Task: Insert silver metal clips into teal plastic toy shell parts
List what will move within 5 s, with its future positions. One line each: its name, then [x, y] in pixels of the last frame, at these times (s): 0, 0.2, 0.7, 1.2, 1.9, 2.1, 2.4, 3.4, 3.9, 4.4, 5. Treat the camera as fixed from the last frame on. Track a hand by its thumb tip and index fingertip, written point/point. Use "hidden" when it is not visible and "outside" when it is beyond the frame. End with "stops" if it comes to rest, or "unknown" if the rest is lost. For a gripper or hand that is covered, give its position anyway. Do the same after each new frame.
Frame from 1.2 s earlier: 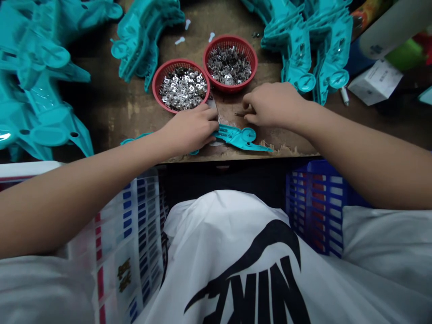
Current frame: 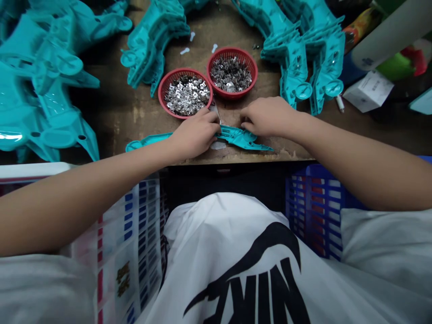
left hand: [213, 135]/[217, 137] [213, 135]/[217, 136] [214, 134]/[216, 138] [214, 135]/[220, 134] [214, 137]/[218, 135] [214, 136]/[217, 138] [215, 135]/[217, 139] [230, 118]/[231, 125] [223, 139]/[223, 135] [222, 144]/[226, 141] [220, 143]/[229, 134]
right hand: [244, 125]/[242, 123] [243, 123]/[242, 122] [244, 125]/[241, 124] [243, 124]/[242, 124] [245, 125]/[242, 125] [245, 125]/[242, 126] [246, 126]/[242, 127] [224, 134]/[223, 129] [229, 117]/[223, 117] [229, 136]/[225, 139] [228, 136]/[222, 139]

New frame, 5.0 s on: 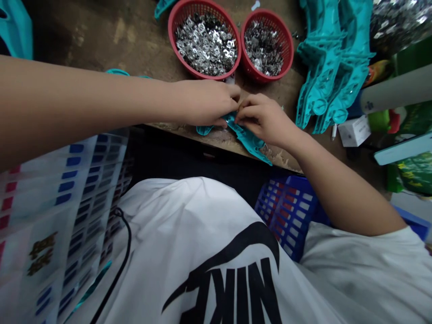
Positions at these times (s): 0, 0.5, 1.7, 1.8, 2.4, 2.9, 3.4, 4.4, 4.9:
teal plastic toy shell: [223, 119] [221, 115] [223, 117] [222, 116] [226, 117] [229, 114] [226, 116] [227, 118] [211, 111]
small orange-handled screwdriver: [263, 118] [260, 118] [248, 126] [251, 130] [263, 109] [283, 104] stops
left hand: [222, 125]/[234, 119] [220, 118]/[219, 116] [226, 119]/[226, 116] [224, 119]/[228, 112] [224, 117]/[227, 119] [222, 118]/[226, 121] [220, 116]/[227, 118] [229, 122]/[233, 117] outside
right hand: [236, 121]/[225, 121] [263, 120]/[259, 117] [246, 127]/[246, 127] [252, 126]/[249, 126] [258, 114]/[251, 105] [259, 123]/[244, 124] [251, 128]/[246, 133] [277, 102]/[266, 103] [282, 95]/[267, 95]

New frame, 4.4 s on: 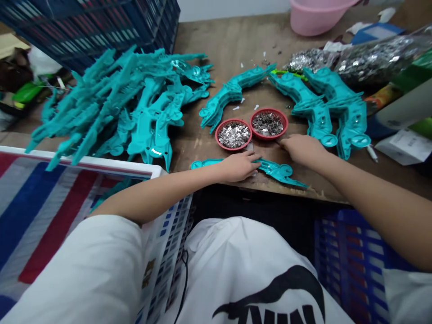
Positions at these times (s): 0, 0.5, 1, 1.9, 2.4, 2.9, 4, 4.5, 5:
teal plastic toy shell: [253, 167] [241, 165] [241, 165] hidden hidden hidden hidden hidden hidden
teal plastic toy shell: [164, 121] [164, 118] [192, 134] [240, 161] [249, 165] hidden [247, 164] [241, 163] [241, 163]
left hand: [255, 169]/[258, 165] [189, 112]/[177, 94] unknown

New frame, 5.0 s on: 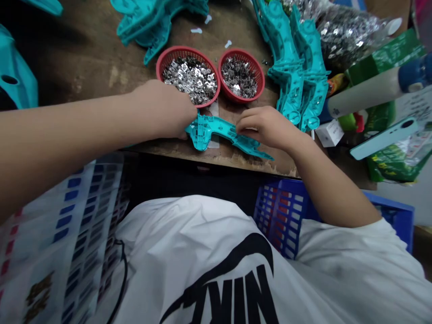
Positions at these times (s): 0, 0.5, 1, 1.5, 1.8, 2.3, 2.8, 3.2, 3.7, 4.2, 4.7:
teal plastic toy shell: [200, 130] [201, 130] [201, 130] [201, 130] [201, 130] [201, 130] [201, 130] [201, 130] [201, 130] [209, 130] [209, 137]
small silver metal clip: hidden hidden hidden hidden hidden hidden [194, 59] [237, 89] [237, 108] [229, 122] [224, 132]
left hand: [197, 142]/[190, 127] [193, 87]/[196, 87] [184, 63]/[187, 65] [183, 59]/[192, 59] [183, 56]/[192, 60] [191, 60]/[197, 54] [193, 64]/[196, 65] [231, 99]/[222, 91] [245, 111]/[235, 108] [217, 143]/[226, 135] [218, 142]/[224, 138]
right hand: [238, 131]/[235, 138] [242, 126]/[231, 127] [241, 127]/[232, 130] [240, 128]/[232, 130] [240, 128]/[233, 131] [240, 128]/[233, 131] [239, 126]/[231, 127] [236, 111]/[231, 89] [236, 110]/[231, 109] [235, 125]/[229, 128] [230, 131]/[224, 134]

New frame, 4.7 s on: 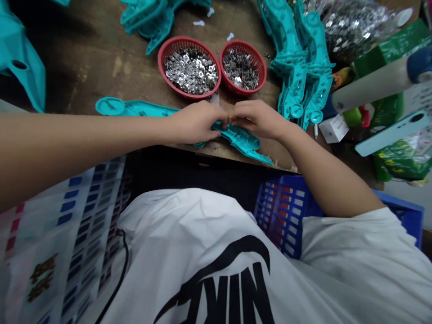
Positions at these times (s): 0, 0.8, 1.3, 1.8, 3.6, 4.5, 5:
small orange-handled screwdriver: hidden hidden hidden [260, 108] [235, 122] [240, 111] [233, 113]
left hand: [218, 134]/[225, 131] [220, 137]/[226, 115] [218, 135]/[225, 117] [216, 131]/[224, 119] [215, 125]/[213, 122] [216, 125]/[222, 121] [217, 124]/[224, 120]
right hand: [230, 123]/[225, 127] [230, 124]/[226, 127] [230, 123]/[226, 122] [253, 107]/[263, 108] [239, 122]/[238, 126] [247, 115]/[240, 114] [241, 128]/[231, 128]

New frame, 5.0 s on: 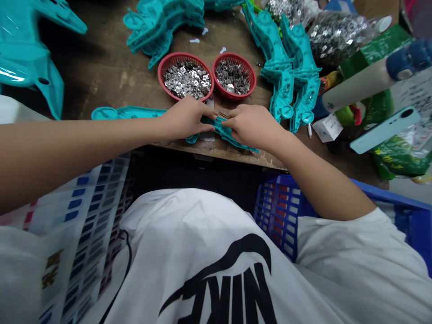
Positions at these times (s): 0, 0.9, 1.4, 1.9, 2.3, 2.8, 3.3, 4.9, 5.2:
teal plastic toy shell: [205, 123] [206, 124] [210, 124] [208, 126] [203, 131] [196, 125] stops
teal plastic toy shell: [24, 27] [24, 27] [24, 27] [24, 27] [24, 27] [24, 27] outside hidden [207, 79]
left hand: [212, 127]/[219, 123] [211, 129]/[212, 121] [207, 129]/[204, 122] [207, 121]/[203, 122] [209, 115]/[206, 117] [197, 86]/[199, 92] [97, 41]/[71, 7] [252, 98]/[239, 88] [227, 179]/[235, 171]
right hand: [233, 129]/[226, 131] [232, 133]/[223, 133] [223, 142]/[221, 122] [226, 148]/[221, 123] [228, 147]/[221, 122] [229, 149]/[222, 119] [217, 144]/[215, 113] [219, 117]/[215, 55] [235, 131]/[216, 93]

